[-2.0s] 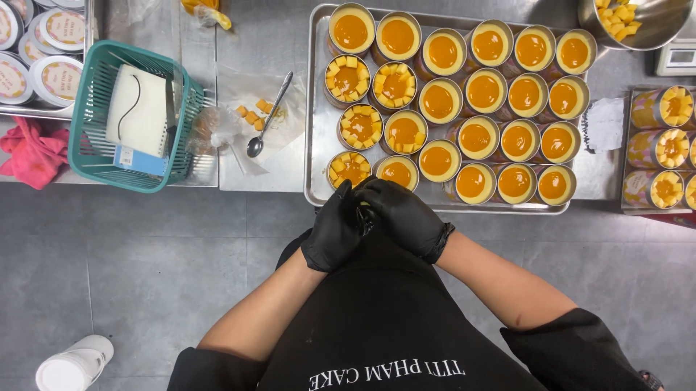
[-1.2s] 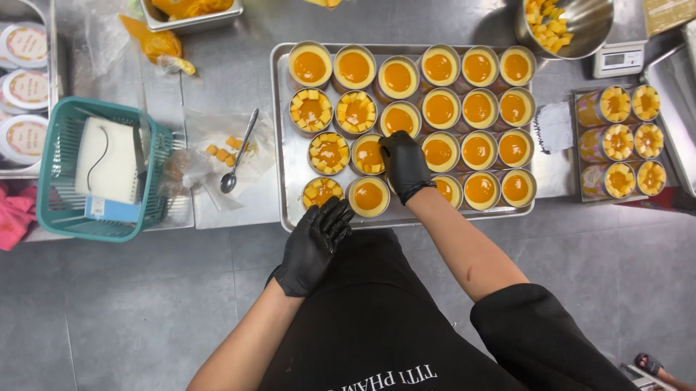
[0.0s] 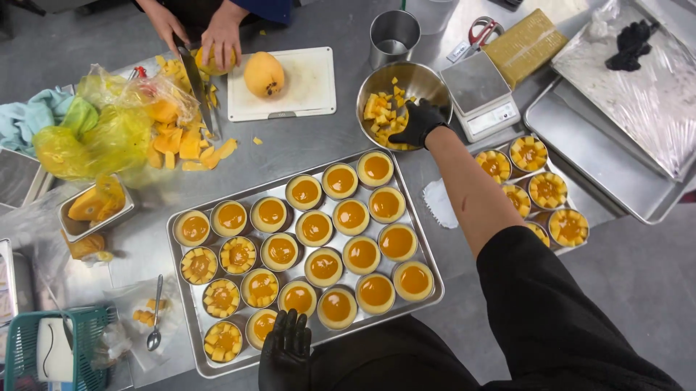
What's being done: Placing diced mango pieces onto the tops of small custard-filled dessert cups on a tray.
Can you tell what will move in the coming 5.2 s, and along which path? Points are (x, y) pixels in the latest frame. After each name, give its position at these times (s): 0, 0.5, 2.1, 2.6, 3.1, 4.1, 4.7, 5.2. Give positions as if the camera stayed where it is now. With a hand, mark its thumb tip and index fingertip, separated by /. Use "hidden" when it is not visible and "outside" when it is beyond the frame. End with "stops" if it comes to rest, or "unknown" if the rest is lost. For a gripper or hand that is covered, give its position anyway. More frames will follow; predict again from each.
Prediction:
handful of diced mango: hidden hidden (371, 119) (311, 275) (280, 320) (249, 338) (250, 332) (248, 330)
left hand: (267, 334)/(281, 313) (282, 331)/(290, 313) unknown
right hand: (391, 136)/(408, 98) (386, 124)/(391, 108) (361, 108)/(357, 104) (303, 287)/(292, 280) (289, 326)/(266, 310) (245, 354)/(233, 329) (248, 346)/(244, 321) (269, 316)/(262, 310)

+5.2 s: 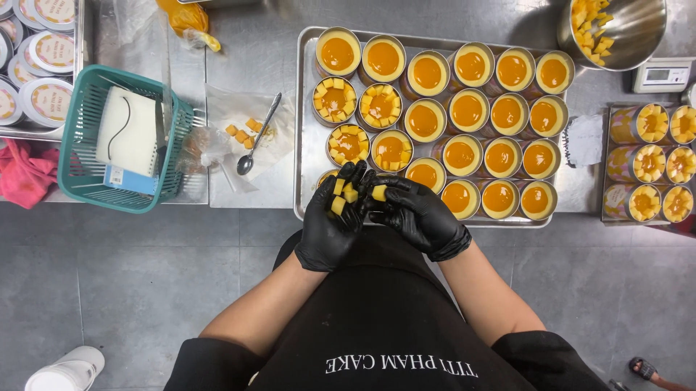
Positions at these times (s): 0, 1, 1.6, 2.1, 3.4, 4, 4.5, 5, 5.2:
handful of diced mango: (344, 195) (324, 200) (326, 199) (340, 204) (334, 207) (336, 206) (340, 207) stops
yellow mango cube: (380, 192) (407, 132) (404, 129) hidden hidden hidden hidden hidden hidden
yellow mango cube: hidden hidden hidden hidden hidden hidden hidden (387, 160) (397, 137)
left hand: (331, 178)/(351, 162) (310, 184)/(327, 167) (312, 183)/(331, 166) (330, 186)/(355, 167) (326, 191)/(344, 180) (327, 189)/(347, 176) (331, 188)/(360, 179) (332, 193)/(350, 182) (332, 193)/(350, 182)
right hand: (391, 190)/(375, 181) (406, 138)/(407, 125) (405, 137)/(409, 133) (346, 214)/(344, 186) (403, 135)/(400, 120) (403, 133)/(404, 128) (352, 229)/(329, 211) (379, 172)/(380, 152) (395, 144)/(394, 126)

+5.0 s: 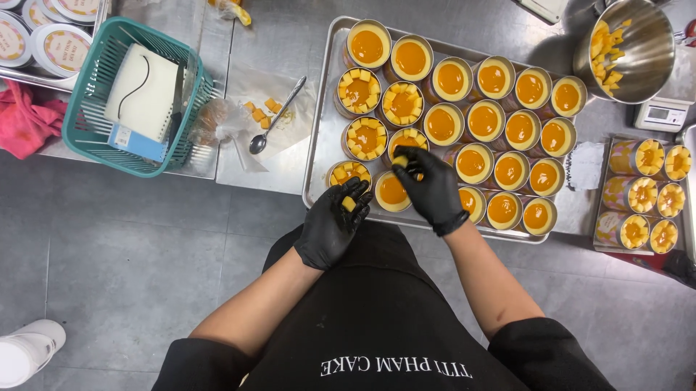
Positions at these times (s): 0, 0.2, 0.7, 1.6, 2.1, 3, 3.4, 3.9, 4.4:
handful of diced mango: (348, 203) (349, 203) (346, 202) (356, 196) (369, 192) hidden hidden hidden hidden
yellow mango cube: (400, 161) (410, 140) (402, 140) hidden hidden hidden hidden hidden hidden
left hand: (339, 186)/(358, 178) (338, 187)/(357, 178) (337, 186)/(355, 177) (341, 180)/(365, 170) (350, 186)/(370, 178) (341, 185)/(360, 176) (334, 178)/(350, 165) unknown
right hand: (391, 171)/(394, 151) (407, 146)/(408, 129) (401, 147)/(399, 135) (393, 160)/(393, 146) (372, 199)/(372, 178) (404, 142)/(408, 137) (410, 149)/(412, 139) (470, 145)/(470, 130) (405, 172)/(389, 152)

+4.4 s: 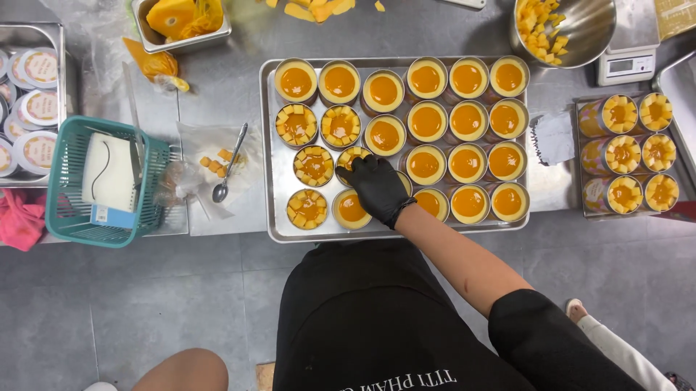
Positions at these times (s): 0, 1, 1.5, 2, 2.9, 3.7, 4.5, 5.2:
handful of diced mango: hidden hidden hidden hidden hidden (509, 50) (335, 240) (309, 247)
left hand: outside/(101, 376) (332, 290)/(340, 279) unknown
right hand: (360, 183)/(339, 168) (459, 56)/(475, 42) (462, 50)/(456, 52) (450, 81)/(456, 71) (479, 32)/(487, 22) (533, 22)/(502, 25) (364, 257)/(344, 225) (348, 219)/(348, 205)

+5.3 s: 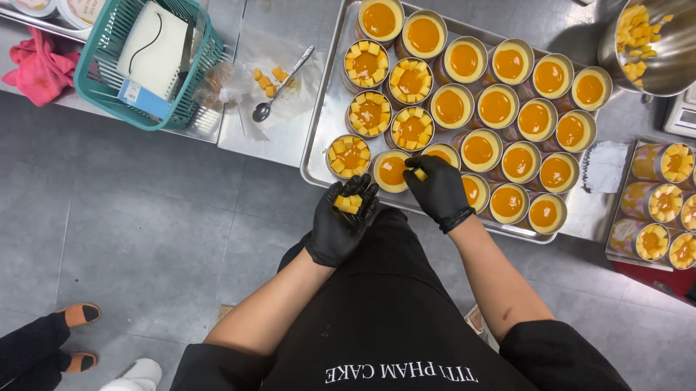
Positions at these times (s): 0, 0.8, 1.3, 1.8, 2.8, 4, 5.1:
handful of diced mango: (348, 203) (347, 203) (349, 199) (358, 200) (369, 188) (368, 191) (364, 192)
yellow mango cube: (420, 174) (407, 162) (383, 181) (381, 204) (417, 171) hidden hidden
left hand: (339, 185)/(359, 176) (335, 184)/(359, 173) (336, 181)/(363, 168) (347, 182)/(373, 173) (360, 172)/(382, 166) (357, 174)/(383, 168) (358, 177)/(375, 172)
right hand: (406, 175)/(410, 162) (407, 168)/(404, 154) (386, 189)/(386, 171) (381, 214)/(381, 193) (417, 177)/(419, 165) (388, 205)/(387, 183) (413, 183)/(412, 171)

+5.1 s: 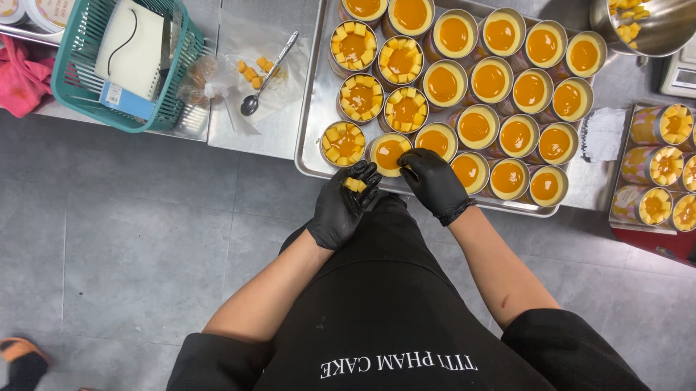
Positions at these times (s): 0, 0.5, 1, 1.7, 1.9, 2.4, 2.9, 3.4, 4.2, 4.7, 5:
handful of diced mango: (355, 185) (355, 186) (355, 186) (363, 186) (366, 190) (373, 190) (372, 191) (368, 198) (365, 199) stops
left hand: (348, 169)/(364, 164) (346, 171)/(364, 164) (344, 171)/(365, 164) (351, 170)/(374, 163) (355, 174)/(372, 168) (363, 175)/(378, 166) (365, 174)/(380, 170) (363, 181)/(379, 176) (358, 184)/(374, 176) stops
right hand: (403, 172)/(401, 161) (408, 173)/(402, 164) (418, 154)/(412, 147) (361, 203)/(362, 169) (363, 198)/(364, 176) (370, 200)/(372, 178) (373, 202)/(377, 181) (399, 170)/(407, 158) (391, 168)/(399, 163) (394, 165)/(404, 160) (398, 164)/(404, 156)

